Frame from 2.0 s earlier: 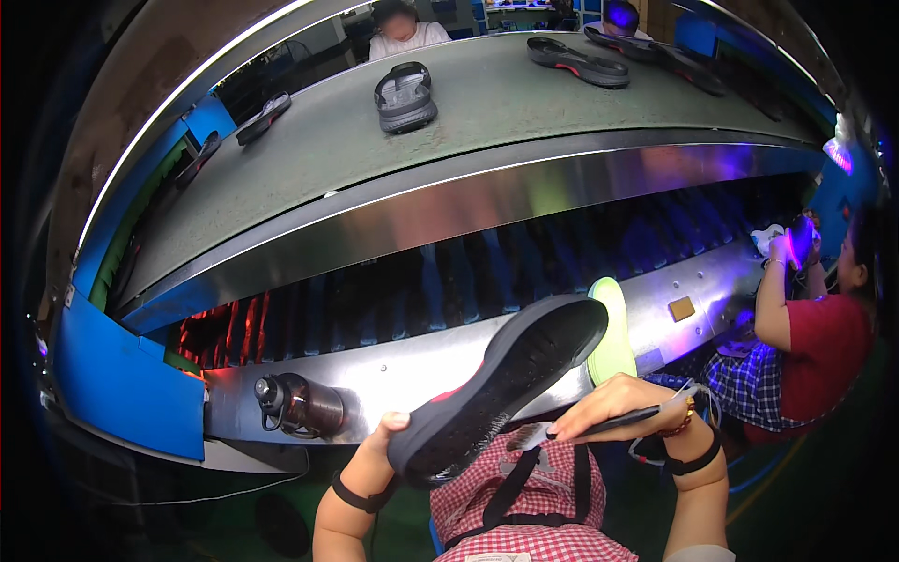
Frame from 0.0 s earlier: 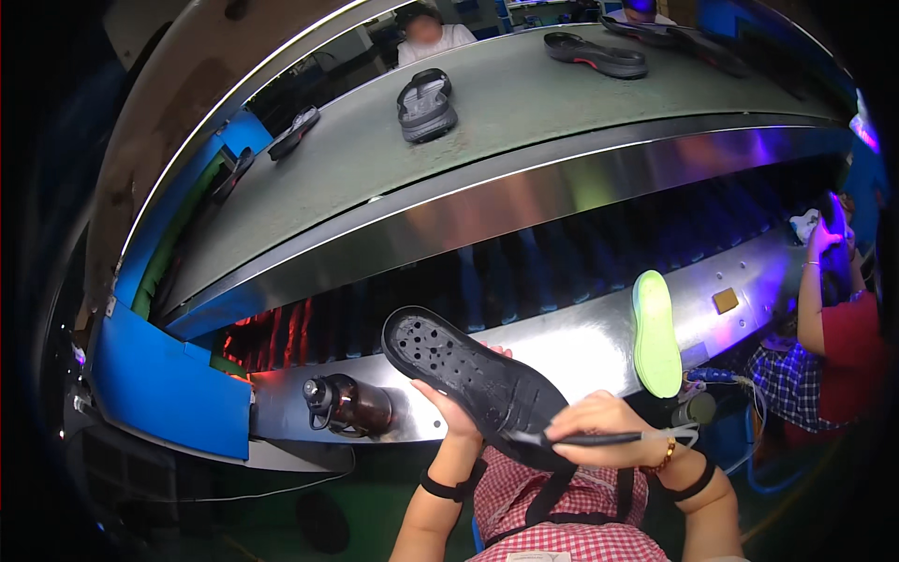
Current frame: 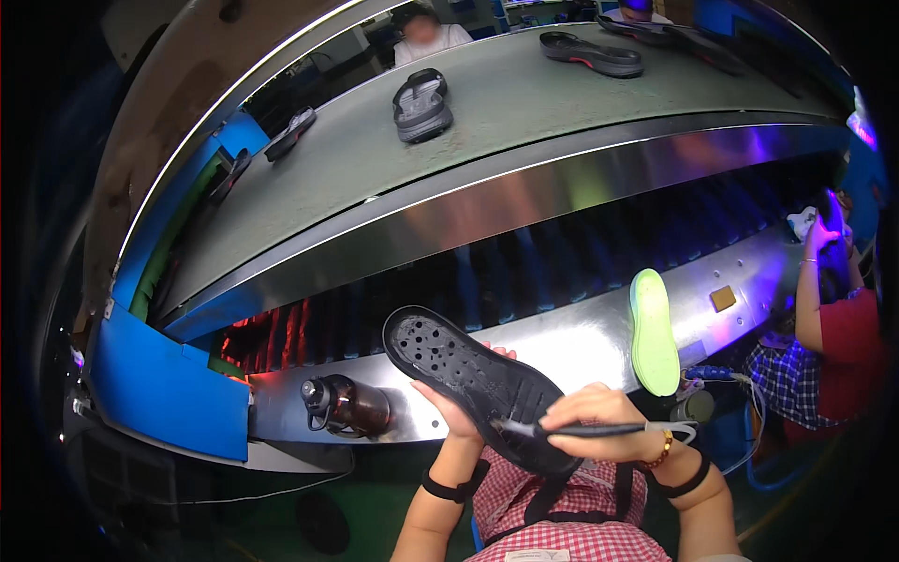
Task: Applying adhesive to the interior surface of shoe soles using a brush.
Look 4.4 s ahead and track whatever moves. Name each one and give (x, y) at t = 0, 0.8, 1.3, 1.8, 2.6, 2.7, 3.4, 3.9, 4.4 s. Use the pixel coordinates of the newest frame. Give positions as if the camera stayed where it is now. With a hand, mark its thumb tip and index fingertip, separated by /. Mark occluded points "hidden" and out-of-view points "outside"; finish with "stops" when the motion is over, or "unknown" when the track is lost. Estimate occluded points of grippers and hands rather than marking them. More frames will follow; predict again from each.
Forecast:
black shoe sole with red accent: (482, 389) (459, 383) (459, 382) (460, 377) (465, 293) (489, 290) (571, 294) (609, 370) (594, 384)
black glue brush with feed tube: (573, 430) (577, 439) (600, 422) (610, 440) (608, 404) (589, 409) (613, 435) (620, 446) (641, 430)
left hand: (407, 380)/(480, 344) (381, 394)/(447, 330) (371, 405)/(452, 327) (372, 401)/(449, 320) (411, 393)/(476, 320) (448, 407)/(521, 332) (493, 378)/(551, 345) (540, 382)/(572, 384) (533, 398)/(559, 401)
right hand: (561, 445)/(554, 432) (569, 450)/(561, 437) (593, 443)/(583, 432) (603, 453)/(592, 444) (617, 406)/(606, 395) (604, 408)/(593, 397) (597, 448)/(582, 434) (618, 460)/(597, 453) (641, 440)/(621, 441)

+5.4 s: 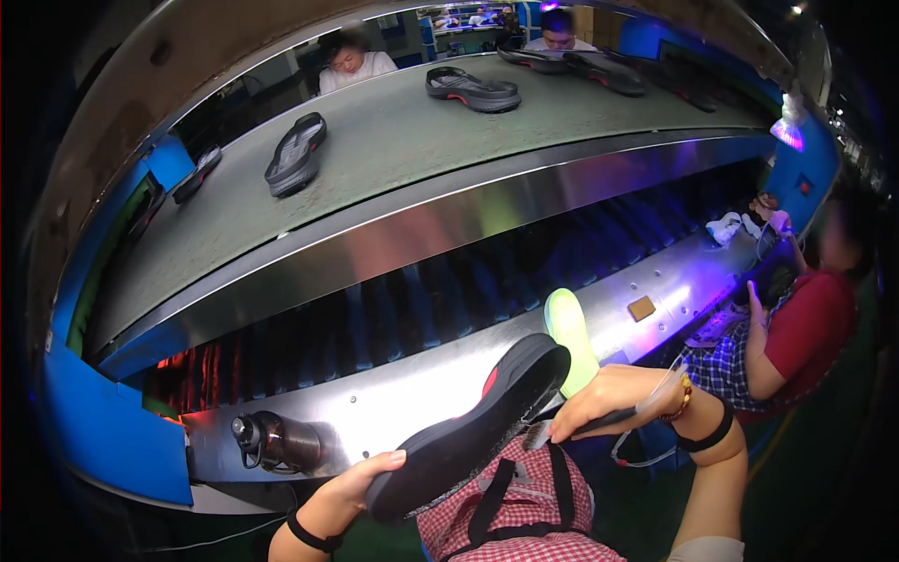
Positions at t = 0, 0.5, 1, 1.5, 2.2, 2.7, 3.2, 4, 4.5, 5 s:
black shoe sole with red accent: (471, 427) (465, 427) (485, 384) (471, 378) (439, 380) (321, 374) (112, 293) (123, 272) stops
black shoe sole with red accent: (296, 155) (296, 155) (296, 155) (296, 155) (296, 155) (296, 155) (296, 155) (287, 168) (260, 250) (426, 406)
black glue brush with feed tube: (583, 426) (591, 393) (542, 359) (508, 450) (573, 397) (575, 350) (542, 350) (601, 355) (583, 347) (585, 350)
left hand: (405, 454)/(426, 451) (402, 457)/(424, 454) (437, 413)/(473, 404) (429, 412)/(460, 404) (400, 431)/(438, 415) (298, 439)/(344, 394) (136, 285)/(135, 278) (292, 203)/(274, 187) (231, 322)/(250, 297) (370, 414)/(444, 388)
right hand: (578, 435)/(557, 433) (583, 411)/(563, 402) (533, 365)/(525, 357) (501, 455)/(497, 441) (578, 399)/(558, 396) (598, 352)/(580, 345) (599, 352)/(579, 346) (608, 360)/(587, 352) (585, 355)/(580, 341) (592, 352)/(586, 341)

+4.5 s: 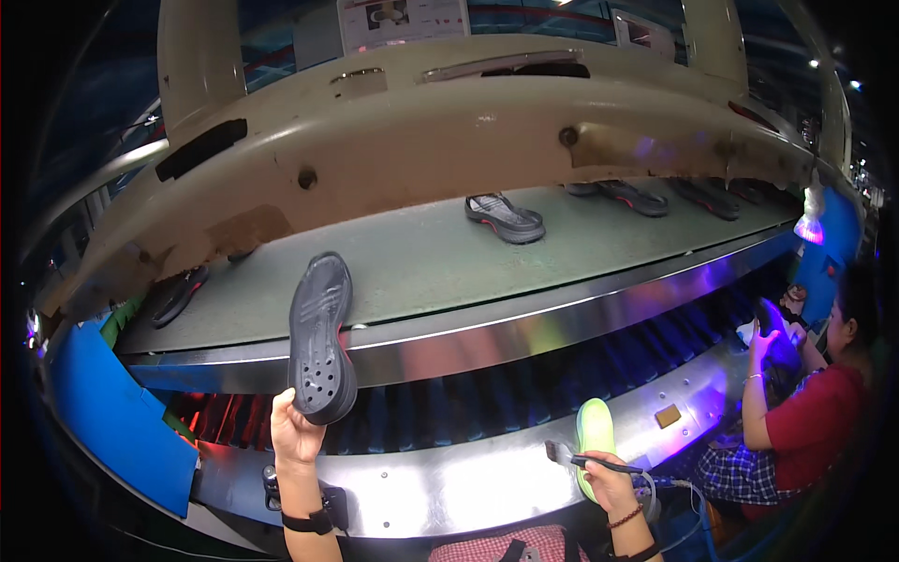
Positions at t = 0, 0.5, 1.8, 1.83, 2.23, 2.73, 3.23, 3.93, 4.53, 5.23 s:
black shoe sole with red accent: (322, 337) (443, 495) (483, 483) (475, 482) (472, 489) (466, 486) (421, 479) (399, 472) (406, 462) (487, 441)
black glue brush with feed tube: (590, 461) (591, 464) (497, 498) (493, 503) (525, 498) (513, 525) (525, 527) (532, 550) (546, 543) (550, 551)
left hand: (287, 392)/(308, 376) (394, 492)/(462, 482) (435, 483)/(477, 467) (431, 482)/(471, 465) (412, 483)/(475, 467) (401, 488)/(475, 467) (366, 493)/(439, 461) (344, 494)/(415, 455) (347, 488)/(425, 449) (444, 514)/(485, 479)
right hand: (591, 468)/(589, 456) (597, 466)/(594, 456) (484, 493)/(482, 479) (484, 503)/(482, 490) (513, 509)/(506, 494) (504, 537)/(493, 523) (511, 548)/(502, 532) (528, 558)/(518, 546) (540, 556)/(529, 543) outside/(528, 555)

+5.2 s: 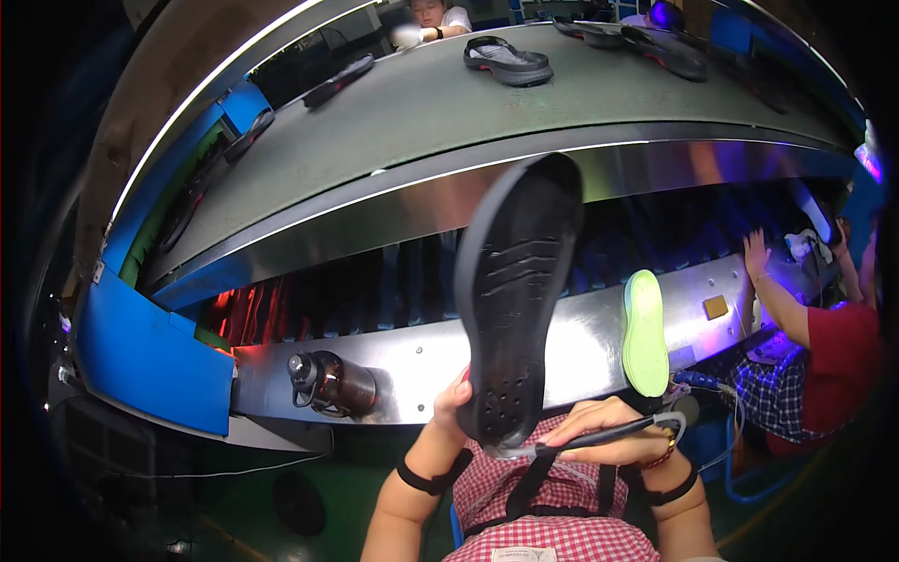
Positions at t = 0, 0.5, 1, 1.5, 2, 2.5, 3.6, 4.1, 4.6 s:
black shoe sole with red accent: (515, 299) (572, 364) (549, 382) (533, 364) (487, 356) (511, 379) (471, 352) (464, 351) (456, 348)
black glue brush with feed tube: (579, 440) (594, 423) (621, 405) (616, 391) (622, 404) (566, 367) (566, 421) (595, 399) (599, 421)
left hand: (463, 387)/(512, 344) (524, 394)/(554, 375) (478, 389)/(516, 386) (436, 375)/(498, 373) (398, 334)/(457, 324) (449, 343)/(520, 327) (394, 347)/(481, 301) (379, 348)/(466, 289) (366, 361)/(459, 288)
right hand: (569, 459)/(554, 443) (594, 440)/(571, 437) (620, 422)/(599, 414) (617, 411)/(602, 397) (616, 419)/(606, 397) (553, 374)/(548, 365) (554, 430)/(546, 417) (582, 413)/(571, 402) (595, 434)/(581, 422)

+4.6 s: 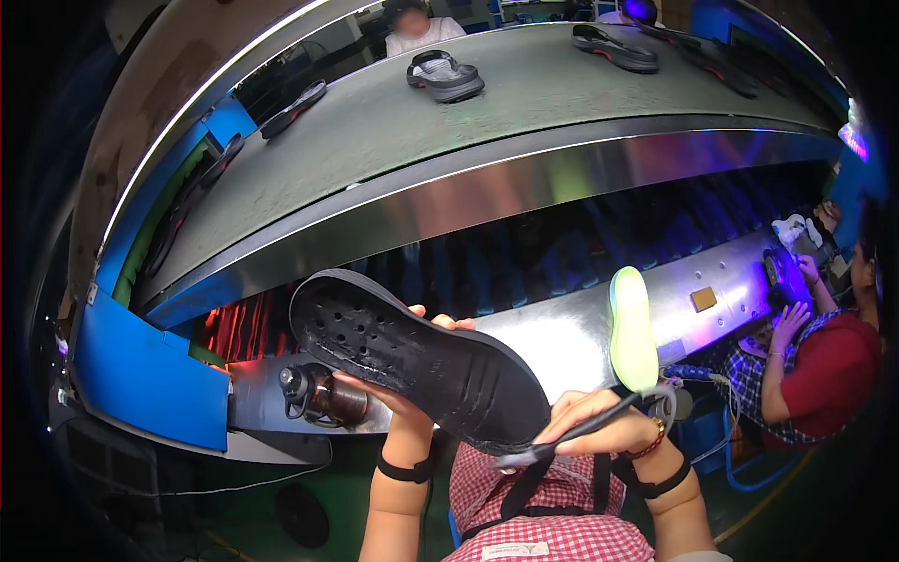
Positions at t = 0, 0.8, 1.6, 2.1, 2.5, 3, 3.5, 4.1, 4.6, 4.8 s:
black shoe sole with red accent: (420, 362) (473, 268) (559, 300) (566, 371) (555, 385) (534, 395) (527, 386) (538, 371) (382, 269) (208, 208)
black glue brush with feed tube: (569, 433) (565, 401) (566, 423) (587, 437) (605, 422) (636, 404) (655, 377) (599, 321) (643, 364) (631, 359)
left hand: (336, 376)/(420, 304) (404, 381)/(487, 313) (467, 366)/(516, 343) (507, 384)/(538, 382) (499, 396)/(525, 398) (479, 408)/(501, 412) (463, 411)/(486, 408) (496, 393)/(538, 394) (299, 348)/(362, 302) (206, 271)/(225, 223)
right hand: (565, 445)/(550, 433) (574, 402)/(564, 390) (563, 444)/(542, 430) (585, 453)/(563, 446) (599, 438)/(577, 435) (628, 418)/(607, 412) (645, 396)/(626, 383) (594, 331)/(592, 319) (658, 364)/(637, 362) (650, 356)/(634, 349)

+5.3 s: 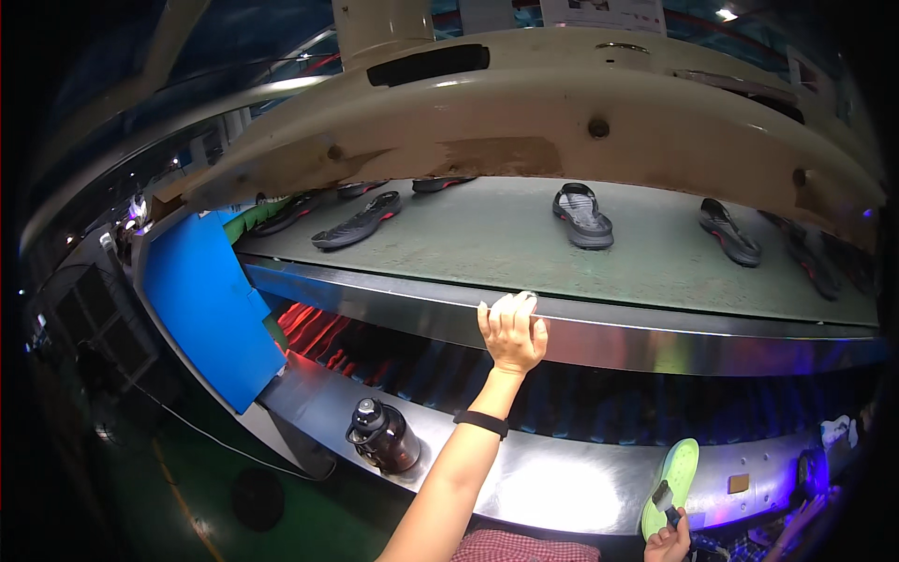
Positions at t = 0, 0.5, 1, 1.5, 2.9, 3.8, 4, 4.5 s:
right hand: (656, 530)/(665, 508) (679, 512)/(674, 503) (677, 520)/(674, 513) stops

